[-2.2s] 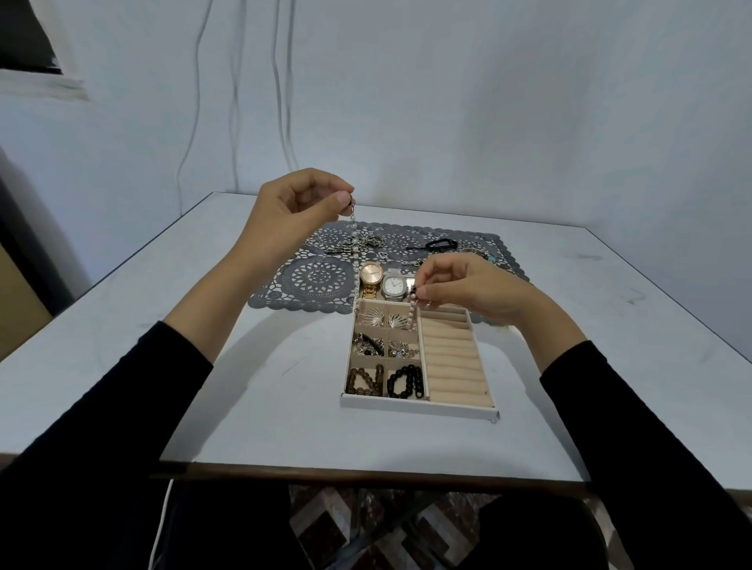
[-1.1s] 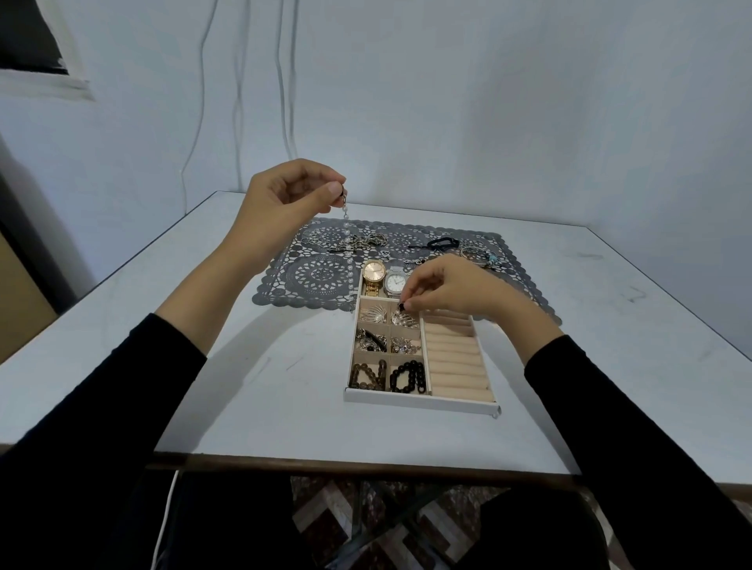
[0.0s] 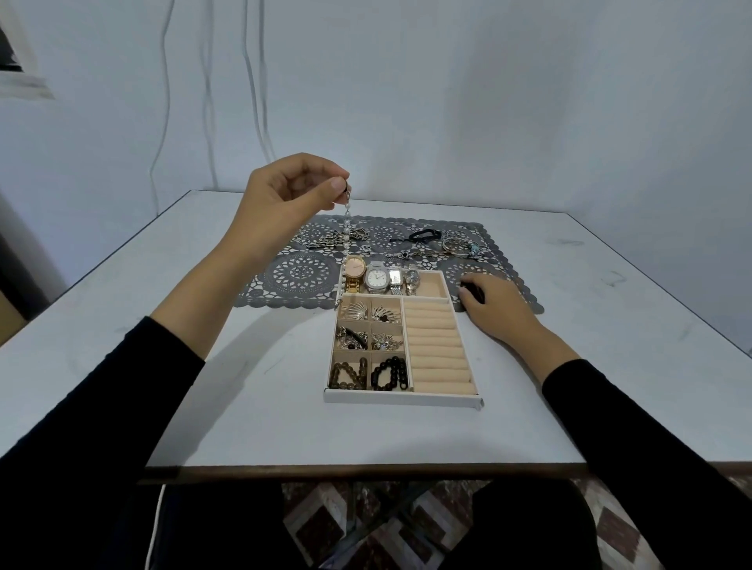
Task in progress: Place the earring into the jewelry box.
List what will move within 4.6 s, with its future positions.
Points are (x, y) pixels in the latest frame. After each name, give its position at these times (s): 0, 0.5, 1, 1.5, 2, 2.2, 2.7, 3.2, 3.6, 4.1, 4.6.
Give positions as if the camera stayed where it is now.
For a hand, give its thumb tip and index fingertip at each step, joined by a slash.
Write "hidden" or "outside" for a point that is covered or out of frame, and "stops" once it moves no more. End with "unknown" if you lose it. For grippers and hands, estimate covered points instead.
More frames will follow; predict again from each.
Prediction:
pearl tassel earring with black clover: (347, 219) (354, 215) (354, 215) (356, 239) (357, 276) (358, 293) (354, 305) (354, 308) stops
left hand: (341, 185)/(346, 176) (349, 181)/(354, 173) (350, 182)/(355, 171) (349, 204)/(354, 195) (352, 246)/(358, 239) (359, 265)/(365, 256) (348, 279)/(354, 277) (354, 297)/(362, 293) (359, 301)/(366, 295) (348, 269)/(357, 261) (345, 242)/(350, 229)
right hand: (464, 286)/(461, 279) (462, 287)/(459, 282) (462, 288)/(459, 283) (462, 288)/(459, 280) (463, 287)/(459, 280) (462, 286)/(460, 278) (464, 287)/(460, 280) (464, 286)/(459, 280) (465, 286)/(459, 280) (464, 281)/(461, 276) (458, 241)/(461, 232)

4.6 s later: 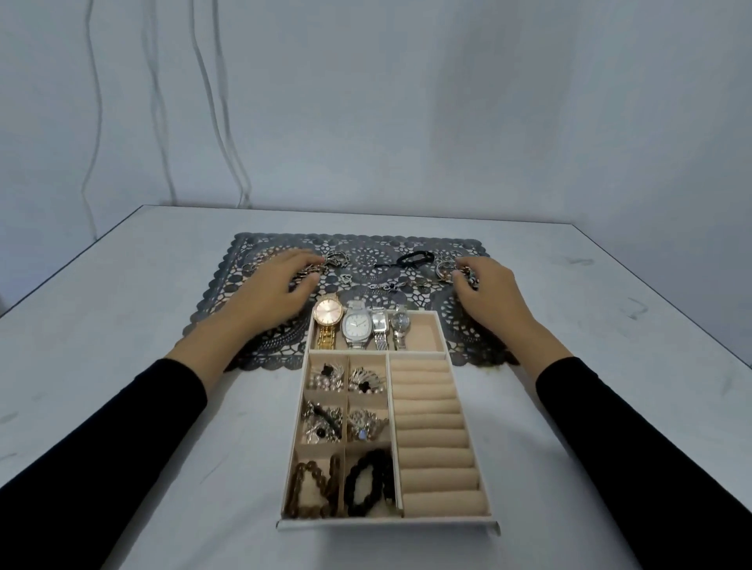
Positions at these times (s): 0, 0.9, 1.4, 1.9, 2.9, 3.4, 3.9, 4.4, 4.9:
thin metal ring: hidden hidden hidden hidden (439, 251) (441, 249) (440, 247) (426, 232) (410, 252)
thin metal ring: hidden hidden hidden hidden (432, 254) (431, 254) (422, 248) (391, 232) (373, 253)
left hand: (319, 275)/(325, 258) (389, 266)/(402, 250) (389, 260)/(399, 253) (414, 250)/(422, 246) (433, 256)/(432, 251) (432, 257)/(429, 250) (420, 248)/(421, 245) (391, 229)/(389, 231) (371, 250)/(369, 247)
right hand: (455, 270)/(457, 258) (438, 250)/(432, 249) (455, 250)/(443, 247) (441, 249)/(439, 243) (440, 253)/(441, 246) (441, 255)/(444, 246) (441, 250)/(444, 245) (429, 235)/(432, 229) (415, 257)/(417, 249)

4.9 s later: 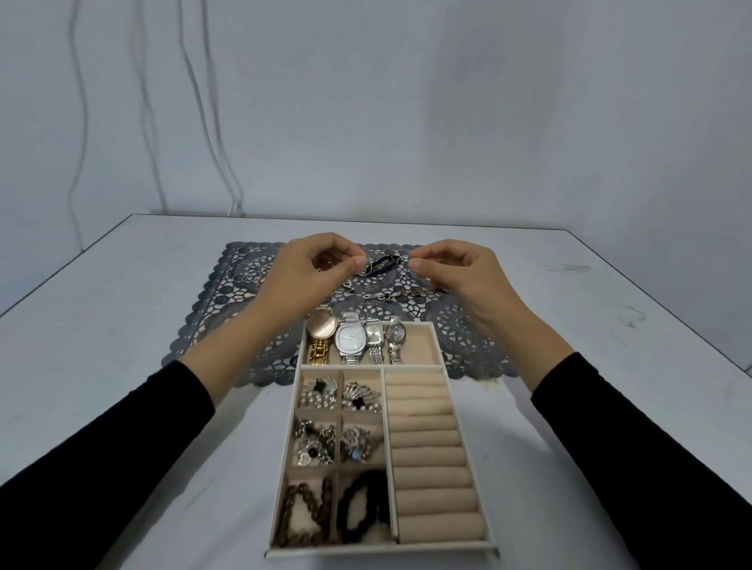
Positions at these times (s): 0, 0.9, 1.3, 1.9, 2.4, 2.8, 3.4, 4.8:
thin metal ring: (404, 262) (425, 360) (427, 380) stops
thin metal ring: (367, 263) (366, 338) (374, 338) (379, 342) (383, 344) (400, 356) (404, 379) (399, 382)
left hand: (364, 260)/(363, 258) (362, 336)/(363, 328) (368, 338)/(369, 329) (374, 345)/(374, 335) (378, 342)/(378, 334) (398, 351)/(399, 345) (409, 376)/(409, 367) (387, 342)/(388, 335)
right hand: (410, 267)/(412, 258) (435, 362)/(434, 352) (432, 382)/(431, 376) (436, 377)/(429, 366) (430, 381)/(428, 371) (466, 327)/(458, 312) (458, 342)/(452, 326) (462, 331)/(455, 321)

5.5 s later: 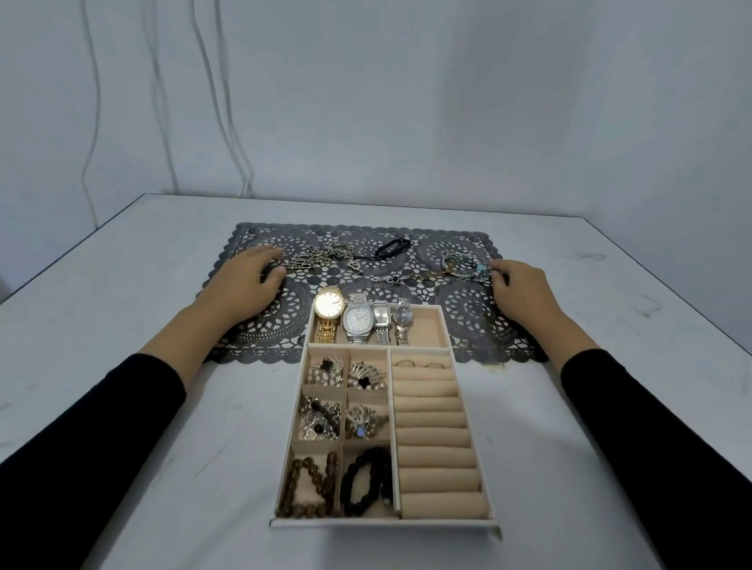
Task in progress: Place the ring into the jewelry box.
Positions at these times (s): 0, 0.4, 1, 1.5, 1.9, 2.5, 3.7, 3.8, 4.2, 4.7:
thin metal ring: hidden hidden (483, 260) (476, 251) (477, 249) (457, 255) (438, 373) stops
thin metal ring: hidden hidden (298, 252) (303, 249) (301, 246) (315, 241) (372, 306) (375, 308) (378, 310) (381, 311)
left hand: (282, 267)/(281, 247) (293, 257)/(299, 242) (295, 246)/(301, 243) (304, 239)/(304, 241) (300, 237)/(302, 239) (314, 239)/(314, 237) (372, 319)/(373, 311) (372, 320)/(375, 312) (374, 324)/(378, 314) (377, 326)/(380, 317)
right hand: (498, 270)/(489, 262) (501, 263)/(488, 260) (489, 259)/(482, 256) (477, 256)/(474, 249) (480, 250)/(477, 248) (464, 257)/(463, 247) (447, 369)/(437, 363) (446, 373)/(436, 368) (441, 372)/(432, 361) (440, 380)/(431, 365)

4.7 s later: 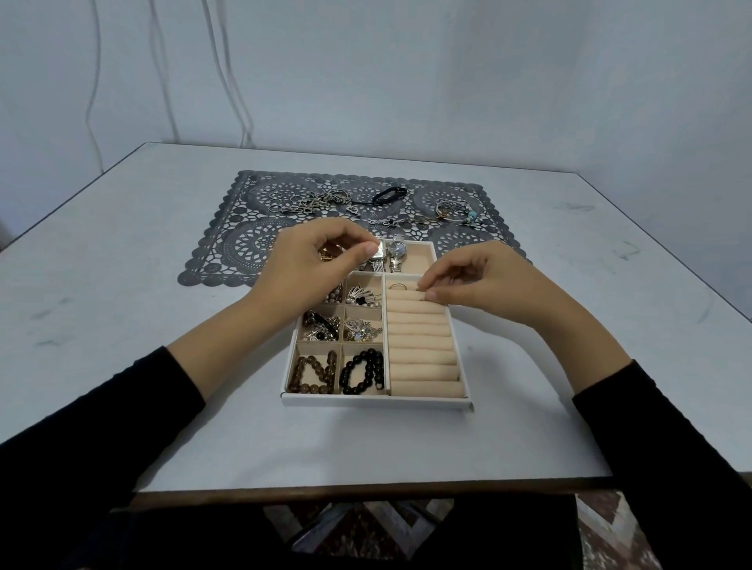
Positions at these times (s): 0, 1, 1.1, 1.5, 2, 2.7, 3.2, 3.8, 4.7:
thin metal ring: (377, 250) (403, 279) (405, 284) (407, 296) (402, 294) stops
left hand: (373, 248)/(375, 241) (402, 273)/(405, 266) (406, 275)/(406, 270) (410, 293)/(409, 289) (404, 286)/(409, 281) (409, 291)/(408, 282) (406, 286)/(403, 277) (284, 206)/(286, 197) (287, 192)/(291, 187)
right hand: (428, 297)/(421, 284) (462, 265)/(459, 251) (462, 266)/(459, 253) (462, 266)/(459, 254) (462, 267)/(458, 253) (462, 267)/(458, 254) (463, 266)/(460, 251) (477, 230)/(477, 216) (462, 195)/(459, 192)

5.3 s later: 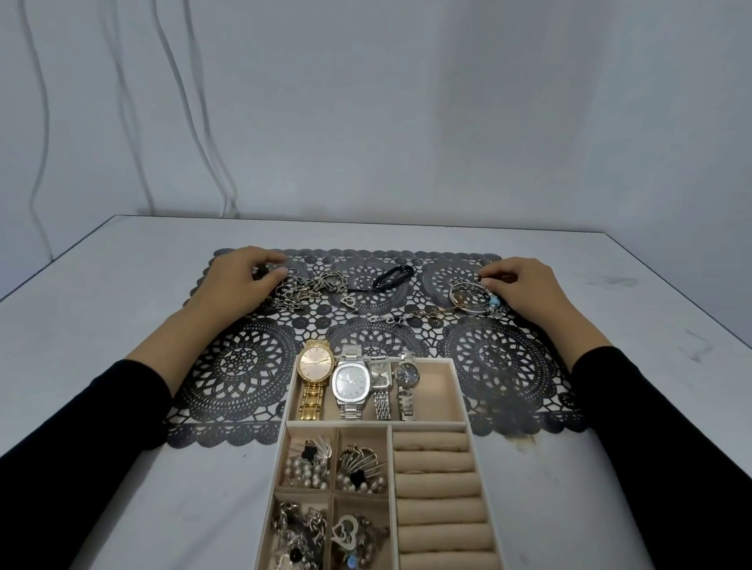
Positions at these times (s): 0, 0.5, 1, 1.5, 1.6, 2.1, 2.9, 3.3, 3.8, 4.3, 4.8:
thin metal ring: (481, 277) (477, 275) (480, 268) (465, 283) (463, 293) (456, 403) (460, 507) (461, 510) (457, 507) (460, 513) (460, 513)
thin metal ring: hidden (298, 270) (294, 262) (301, 269) (308, 278) (361, 393) (397, 429) (396, 428) (399, 432) (414, 453) (425, 486)
left hand: (286, 268)/(286, 258) (301, 270)/(295, 268) (292, 263)/(293, 260) (301, 264)/(296, 266) (308, 272)/(303, 274) (358, 389)/(352, 383) (395, 424)/(385, 413) (392, 422)/(386, 412) (395, 423)/(388, 416) (416, 445)/(408, 437) (431, 475)/(423, 466)
right hand: (482, 280)/(478, 272) (477, 279)/(479, 272) (484, 272)/(482, 266) (469, 287)/(469, 274) (470, 299)/(470, 281) (471, 411)/(464, 386) (469, 508)/(458, 494) (466, 504)/(458, 486) (460, 506)/(456, 492) (499, 402)/(485, 386) (489, 390)/(484, 360)

